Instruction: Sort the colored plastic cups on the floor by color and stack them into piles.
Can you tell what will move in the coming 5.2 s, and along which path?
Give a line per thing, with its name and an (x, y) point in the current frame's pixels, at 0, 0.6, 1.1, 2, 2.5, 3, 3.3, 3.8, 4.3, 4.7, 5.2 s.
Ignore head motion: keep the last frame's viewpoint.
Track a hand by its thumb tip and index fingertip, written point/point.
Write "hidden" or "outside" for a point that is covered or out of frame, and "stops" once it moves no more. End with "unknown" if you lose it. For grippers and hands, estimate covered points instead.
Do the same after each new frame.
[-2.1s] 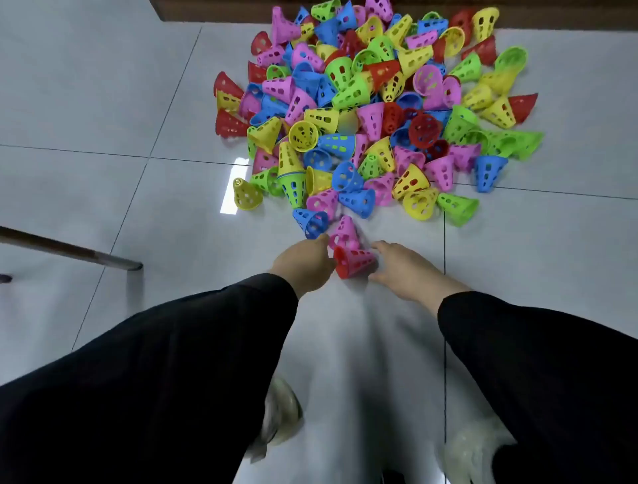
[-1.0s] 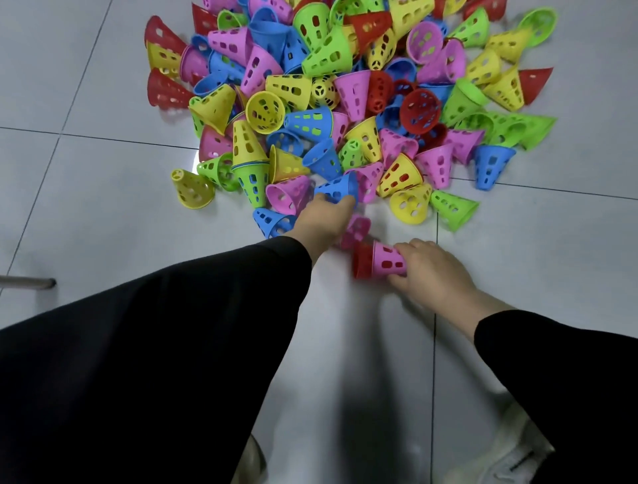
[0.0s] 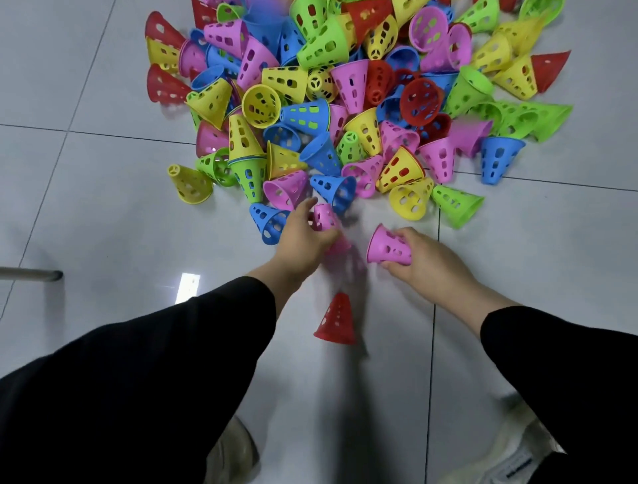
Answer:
red plastic cup: (338, 320) (338, 320) (336, 318) (378, 263) (378, 263) (378, 263) (378, 263) (378, 263) hidden hidden hidden
pink plastic cup: (389, 247) (374, 253) (376, 257) hidden hidden hidden hidden hidden hidden hidden hidden
pink plastic cup: (328, 226) (330, 263) (330, 263) hidden hidden hidden hidden hidden hidden hidden hidden
blue plastic cup: (268, 222) (273, 223) (288, 231) (341, 273) (341, 273) (341, 273) (341, 273) hidden hidden hidden hidden
blue plastic cup: (334, 191) (334, 191) (334, 191) (334, 191) (333, 202) (325, 182) (327, 192) (346, 269) (343, 273) stops
yellow cup with red cup nested inside: (400, 169) (400, 169) (400, 169) (400, 169) (399, 169) (406, 153) (419, 182) (400, 274) (379, 255) stops
yellow plastic cup: (411, 199) (411, 199) (411, 199) (411, 199) (411, 199) (411, 199) (411, 199) (411, 199) (411, 199) (411, 199) (419, 187)
left hand: (337, 229)/(316, 199) (273, 217)/(262, 227) (285, 210)/(265, 213) (342, 233)/(320, 218) (331, 177)/(309, 192) (344, 186)/(325, 181) (349, 203)/(327, 181) (355, 286)/(348, 251) (334, 243)/(326, 229) (404, 191)/(390, 173) (423, 204)/(407, 177)
right hand: (384, 264)/(395, 235) (334, 290)/(364, 270) (321, 315)/(353, 292) (395, 226)/(407, 210) (409, 167)/(423, 158) (414, 143)/(414, 148) (410, 150)/(419, 168) (380, 266)/(395, 246) (373, 216)/(382, 202) (448, 218)/(478, 190) (447, 210)/(472, 204)

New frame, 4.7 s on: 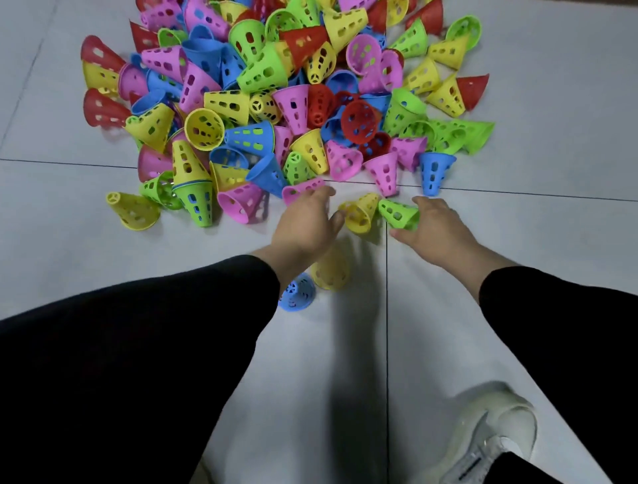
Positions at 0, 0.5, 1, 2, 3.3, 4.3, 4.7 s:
yellow plastic cup: (360, 213) (364, 202) (269, 203) (292, 290) hidden hidden hidden
green plastic cup: (399, 214) (394, 210) (349, 199) (329, 270) hidden hidden hidden
pink plastic cup: (242, 202) (242, 202) (242, 202) (254, 198) (293, 261) (289, 240) (289, 240)
pink plastic cup: (302, 192) (302, 192) (302, 192) (298, 200) (325, 263) (333, 239) (333, 239)
blue plastic cup: (267, 174) (267, 174) (267, 174) (267, 174) (267, 174) (251, 175) (258, 202)
green plastic cup: (297, 168) (297, 168) (297, 168) (297, 168) (297, 168) (295, 179) (331, 176)
left hand: (343, 209)/(331, 192) (368, 219)/(353, 194) (288, 213)/(274, 199) (259, 199)/(233, 193) (294, 270)/(285, 251) (262, 158)/(241, 172) (262, 215)/(264, 164)
right hand: (390, 231)/(416, 202) (390, 223)/(412, 216) (335, 219)/(351, 195) (292, 174)/(312, 195) (330, 277)/(327, 248) (292, 183)/(298, 163) (324, 182)/(326, 145)

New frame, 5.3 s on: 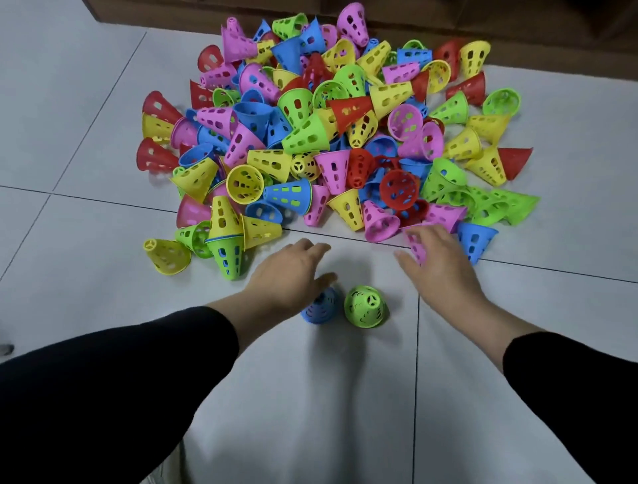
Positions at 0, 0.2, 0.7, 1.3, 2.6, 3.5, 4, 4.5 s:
pink plastic cup: (380, 222) (380, 222) (386, 234) (345, 241) (321, 305) (321, 305) hidden hidden
pink plastic cup: (417, 242) (422, 235) (418, 239) (409, 242) (366, 307) (366, 307) hidden hidden
yellow plastic cup: (347, 209) (347, 209) (347, 209) hidden (336, 219) (392, 250) (357, 309) (345, 309)
green cup with blue cup nested inside: (227, 255) (227, 255) (227, 255) (227, 255) (231, 251) (287, 271) (328, 305) (327, 310)
left hand: (338, 272)/(329, 238) (355, 239)/(348, 210) (371, 224)/(398, 205) (349, 254)/(371, 198) (243, 254)/(214, 243) (291, 293)/(266, 267) (324, 302)/(340, 244) (219, 206)/(201, 201)
right hand: (399, 252)/(408, 234) (418, 250)/(439, 220) (410, 250)/(431, 220) (409, 253)/(412, 203) (321, 226)/(342, 205) (368, 269)/(388, 236) (354, 312)/(365, 270) (263, 260)/(243, 219)

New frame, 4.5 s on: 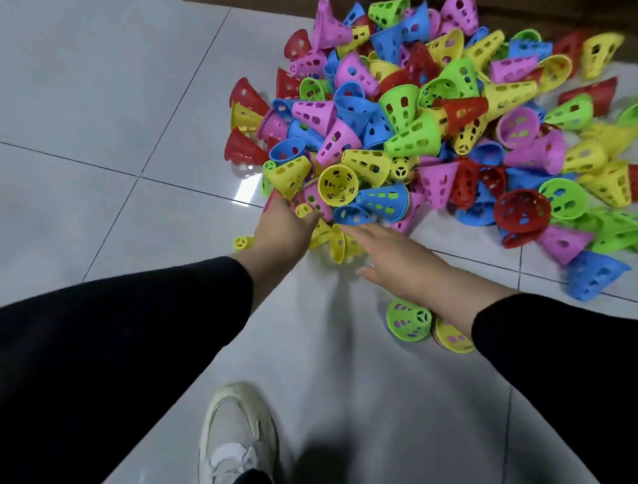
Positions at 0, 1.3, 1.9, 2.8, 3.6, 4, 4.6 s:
yellow plastic cup: (315, 228) (430, 300) (409, 317) (409, 317) hidden hidden hidden
yellow plastic cup: (345, 244) (469, 328) (458, 332) (458, 332) (458, 332) hidden hidden
yellow plastic cup: (338, 186) (338, 186) (338, 186) (339, 169) (425, 322) (410, 317) (410, 317)
blue cup with green cup nested inside: (385, 202) (385, 202) (385, 202) (384, 201) (484, 327) (460, 332) (460, 332)
yellow plastic cup: (244, 244) (244, 244) (244, 244) (244, 244) (244, 244) (244, 244) (261, 252)
pink plastic cup: (409, 212) (409, 212) (409, 212) (409, 212) (409, 212) (409, 212) (390, 221)
left hand: (317, 209)/(296, 200) (457, 325)/(452, 269) (337, 217)/(325, 195) (339, 186)/(329, 186) (429, 345)/(446, 291) (366, 282)/(356, 257) (263, 264)/(254, 237)
right hand: (360, 270)/(342, 224) (488, 356)/(492, 321) (409, 244)/(415, 208) (383, 217)/(385, 181) (480, 355)/(502, 314) (471, 313)/(474, 281) (386, 230)/(397, 205)

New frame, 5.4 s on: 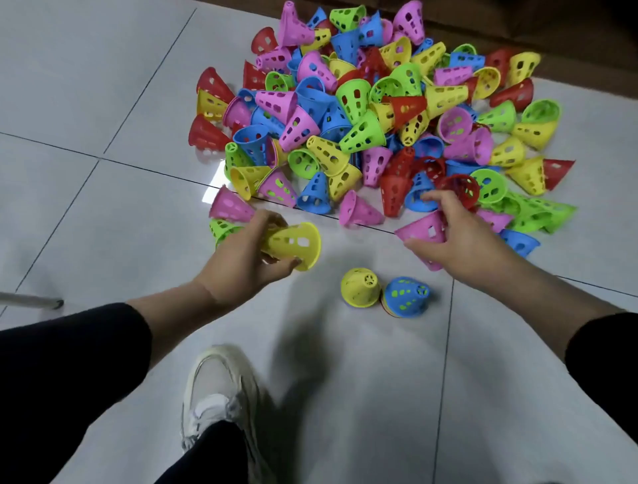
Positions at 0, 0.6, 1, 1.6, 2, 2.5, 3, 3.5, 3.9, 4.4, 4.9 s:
yellow plastic cup: (294, 245) (369, 289) (363, 292) (363, 292) (363, 292) (363, 292) hidden hidden hidden hidden hidden
pink plastic cup: (424, 237) (416, 284) (406, 297) (406, 297) (406, 297) (406, 297) hidden hidden hidden hidden hidden
pink plastic cup: (359, 211) (359, 211) (342, 208) (341, 188) (351, 193) (434, 276) (404, 283) (399, 266) stops
green plastic cup: (223, 231) (223, 231) (223, 231) (230, 240) (247, 239) (378, 263) (370, 283) (364, 257) stops
pink plastic cup: (230, 206) (230, 206) (230, 206) (230, 206) (230, 206) (230, 206) (230, 206) (230, 206) (237, 213) (248, 221) (263, 209)
left hand: (298, 265)/(284, 228) (375, 301)/(382, 254) (182, 200)/(167, 213) (244, 225)/(220, 228) (254, 226)/(246, 227) (389, 281)/(384, 248) (371, 288)/(374, 263) (284, 197)/(268, 186) (214, 227)/(224, 193) (245, 231)/(237, 209) (276, 210)/(258, 201)
right hand: (405, 244)/(420, 202) (424, 303)/(430, 275) (362, 209)/(383, 233) (344, 182)/(354, 201) (348, 188)/(359, 192) (424, 308)/(428, 251) (404, 292)/(410, 265) (373, 205)/(381, 197) (311, 182)/(335, 199) (308, 189)/(319, 195) (305, 193)/(312, 200)

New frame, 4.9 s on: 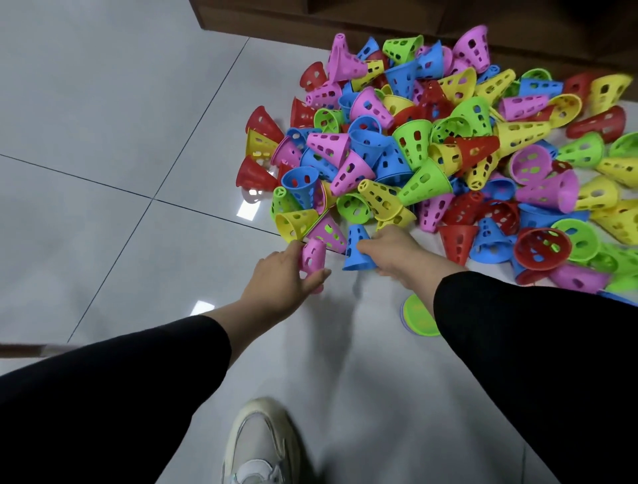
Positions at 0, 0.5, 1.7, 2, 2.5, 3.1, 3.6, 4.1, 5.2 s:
pink plastic cup: (313, 261) (437, 286) (426, 313) (426, 313) (426, 313) hidden hidden hidden hidden
blue plastic cup: (358, 250) (534, 273) (476, 324) (476, 324) (476, 324) (476, 324) (476, 324) hidden hidden
red plastic cup: (457, 242) (457, 242) (460, 245) (457, 245) (434, 251) (442, 315) (444, 320) (437, 315) (437, 315)
red plastic cup: (542, 248) hidden (528, 249) (525, 244) (488, 274) (456, 279) (484, 249) (489, 325) (489, 325)
left hand: (329, 268)/(309, 256) (468, 306)/(448, 270) (464, 238)/(447, 224) (473, 233)/(449, 237) (457, 258)/(438, 234) (433, 326)/(468, 286) (445, 327)/(451, 294) (455, 302)/(449, 271) (503, 246)/(488, 226)
right hand: (359, 246)/(365, 251) (553, 292)/(546, 278) (543, 211)/(555, 243) (528, 219)/(536, 240) (495, 249)/(530, 241) (451, 277)/(476, 257) (477, 254)/(485, 229) (543, 316)/(557, 298) (592, 324)/outside

